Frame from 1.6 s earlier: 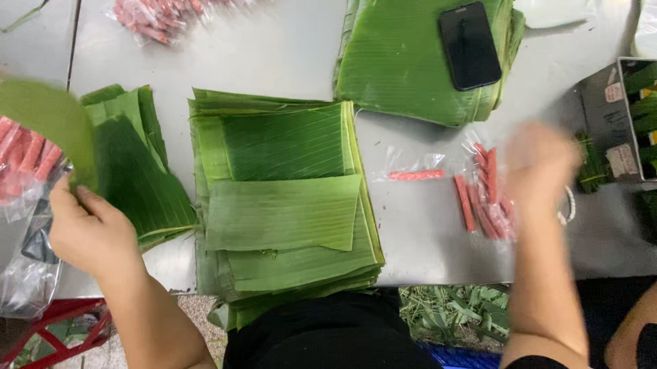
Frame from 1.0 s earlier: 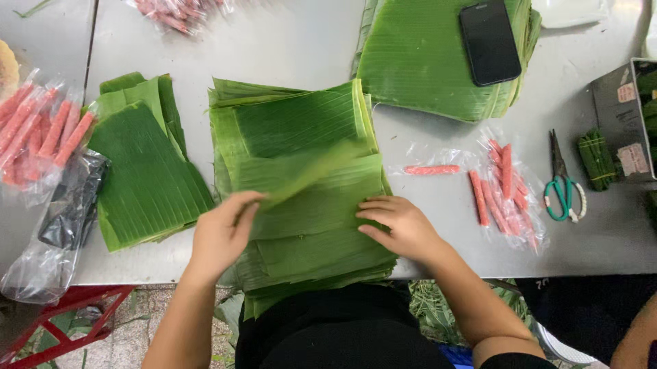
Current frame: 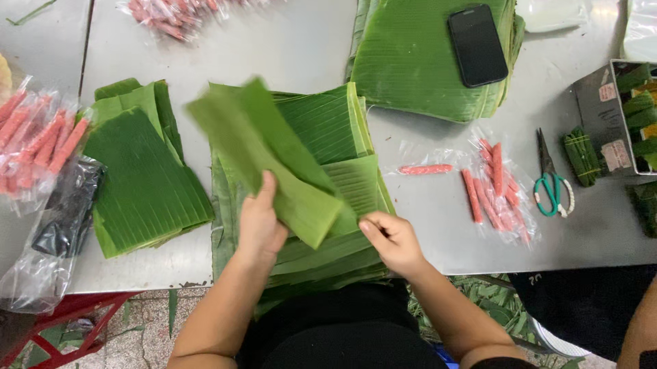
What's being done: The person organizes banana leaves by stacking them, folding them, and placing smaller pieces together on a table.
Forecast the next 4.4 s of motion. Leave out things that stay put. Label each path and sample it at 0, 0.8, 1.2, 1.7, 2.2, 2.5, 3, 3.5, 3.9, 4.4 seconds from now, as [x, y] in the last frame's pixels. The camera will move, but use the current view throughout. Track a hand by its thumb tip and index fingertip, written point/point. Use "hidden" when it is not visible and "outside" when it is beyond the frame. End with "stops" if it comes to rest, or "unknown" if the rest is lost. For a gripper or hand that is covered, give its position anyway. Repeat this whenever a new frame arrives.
light green banana leaf piece: [269, 162] [282, 200] [297, 202] [288, 208] hidden hidden hidden hidden hidden hidden
pale rectangular banana leaf wrapper: [344, 190] [344, 190] [341, 187] [328, 196] [324, 190] [324, 187] [321, 189] [312, 173] [343, 181] [352, 183]
pink meat stick in plastic wrap: [425, 169] [427, 168] [329, 215] hidden hidden hidden hidden hidden hidden hidden
dark green banana leaf piece: [313, 128] [313, 128] [313, 128] [313, 128] [313, 128] [313, 128] [313, 128] [313, 128] [335, 171] [374, 162]
left hand: [266, 173]/[278, 165] [284, 242]/[285, 211] [314, 228]/[317, 220] [305, 224]/[312, 209] [287, 203]/[289, 196] [287, 203]/[288, 197] [288, 203]/[286, 197] [286, 187]/[286, 180] [309, 203]/[300, 168] [335, 210]/[308, 169]
right hand: [364, 225]/[360, 224] [440, 173]/[437, 159] [348, 231]/[341, 210] [349, 218]/[342, 205] [363, 199]/[351, 185] [356, 190]/[354, 172] [354, 191]/[351, 176] [363, 181]/[354, 157] [389, 176]/[389, 151] [393, 199]/[389, 166]

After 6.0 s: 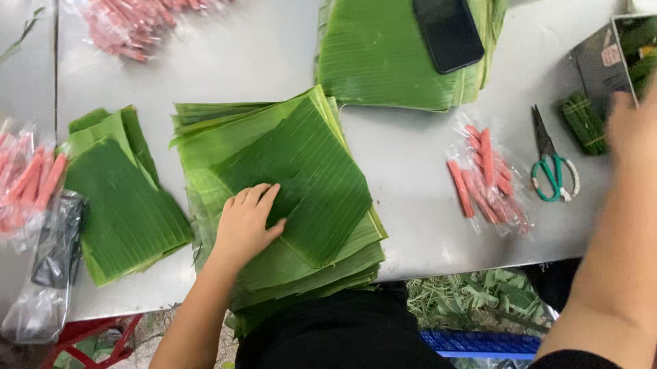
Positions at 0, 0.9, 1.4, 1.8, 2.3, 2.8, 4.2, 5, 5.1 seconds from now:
dark green banana leaf piece: [300, 184] [271, 151] [247, 224] [262, 203] [265, 197] [129, 231] hidden hidden hidden
bunch of light green banana leaf sheets: [241, 149] [241, 149] [265, 178] [266, 150] [303, 188] [293, 195] [277, 170] [187, 172] [226, 166]
left hand: [280, 218]/[275, 186] [255, 221]/[226, 191] [262, 239]/[278, 212] [277, 208]/[289, 170] [280, 208]/[289, 169] [121, 239]/[89, 224] [283, 207]/[284, 195] [179, 183]/[201, 168] [216, 191]/[239, 169]

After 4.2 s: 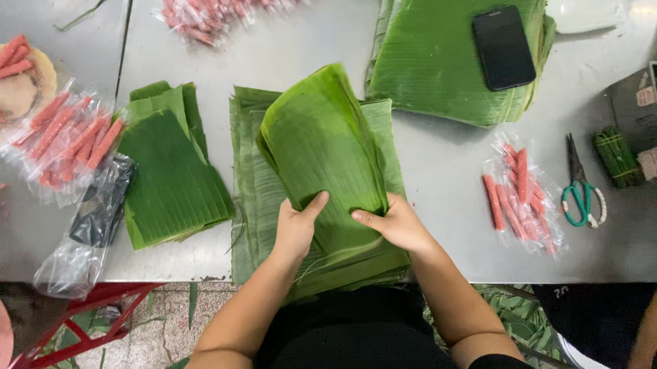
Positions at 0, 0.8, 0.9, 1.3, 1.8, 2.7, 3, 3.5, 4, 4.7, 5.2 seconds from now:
bunch of light green banana leaf sheets: [323, 159] [247, 146] [283, 146] [244, 150] [100, 131] [170, 172] stops
stack of large pale banana leaves: [316, 193] [316, 193] [316, 193] [316, 193] [316, 193] [317, 192] [322, 193] [343, 157] [337, 166] [330, 185] [333, 198]
thin banana leaf edge strands: hidden hidden hidden hidden hidden hidden hidden hidden hidden [400, 177] [588, 224]
left hand: [322, 196]/[323, 185] [230, 158]/[248, 148] [266, 170]/[287, 153] [257, 160]/[260, 142] [128, 160]/[115, 142] [269, 228]/[244, 201] [266, 226]/[249, 199] [325, 213]/[327, 182] [338, 175]/[354, 152] [341, 175]/[351, 150] [337, 177]/[342, 152]
right hand: [355, 214]/[352, 201] [407, 207]/[391, 183] [351, 214]/[358, 180] [348, 214]/[348, 183] [461, 283]/[454, 282] [394, 191]/[399, 165] [390, 138]/[395, 126] [398, 108]/[399, 97] [400, 150]/[402, 129] [510, 128]/[552, 114] [635, 129]/[651, 112]

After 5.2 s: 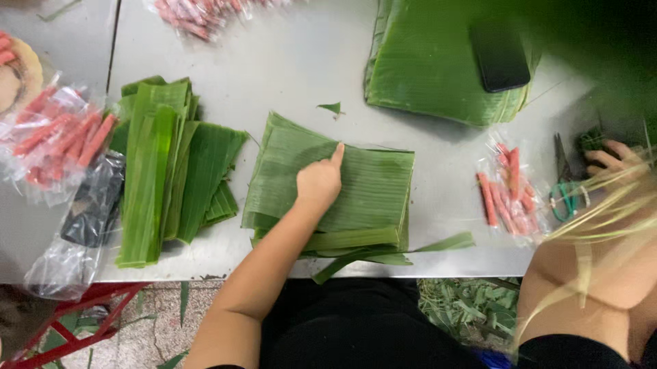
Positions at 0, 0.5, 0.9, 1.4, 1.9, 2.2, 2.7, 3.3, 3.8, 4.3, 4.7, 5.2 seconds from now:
bunch of light green banana leaf sheets: [156, 174] [156, 174] [156, 174] [156, 174] [156, 174] [156, 174] [168, 140] [181, 147] stops
thin banana leaf edge strands: [590, 220] [411, 266] [415, 254] [526, 140] [471, 272] hidden hidden hidden hidden hidden hidden hidden
bright green banana leaf strip: [158, 174] [158, 174] [158, 174] [158, 174] [158, 174] [158, 174] [165, 142] [138, 142] [149, 149] [151, 124] [322, 194] [306, 195]
pale gray-green banana leaf piece: hidden [348, 202] [350, 195] [350, 195] [350, 195] [350, 195] [348, 198] [338, 185] [344, 185] [349, 188] [362, 174] [367, 172]
left hand: [335, 171]/[340, 146] [316, 168]/[302, 140] [359, 182]/[348, 145] [358, 184]/[339, 145] [357, 185]/[340, 147] [346, 188]/[334, 152] [184, 178]/[147, 162] [145, 177]/[137, 180] [168, 173]/[160, 173] [182, 182]/[178, 167] [330, 227]/[330, 202] [351, 208]/[330, 161]
right hand: [644, 124]/outside [387, 187]/[387, 175] [416, 258]/[409, 268] [553, 151]/[550, 162] [494, 308]/[496, 320] [453, 301]/[455, 300] [401, 229]/[390, 210] [406, 212]/[396, 203] [404, 210]/[399, 205] [400, 209]/[392, 201] [398, 205]/[397, 194] [341, 162]/[338, 154]

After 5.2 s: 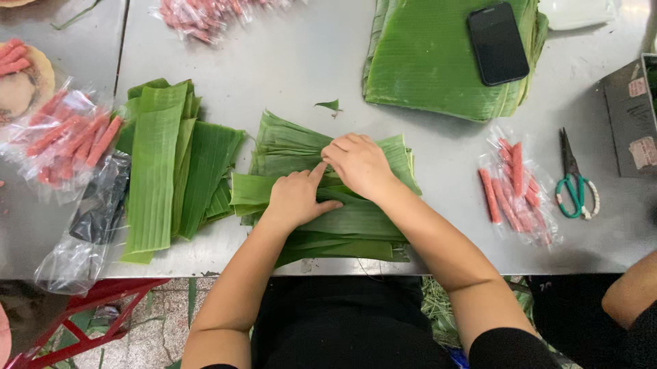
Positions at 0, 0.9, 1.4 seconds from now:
bright green banana leaf strip: [293, 191] [315, 188] [325, 193]
left hand: [339, 208]/[321, 162] [321, 215]/[323, 173] [317, 218]/[323, 209]
right hand: [330, 162]/[327, 154] [530, 215]/[512, 198] [488, 209]/[499, 209]

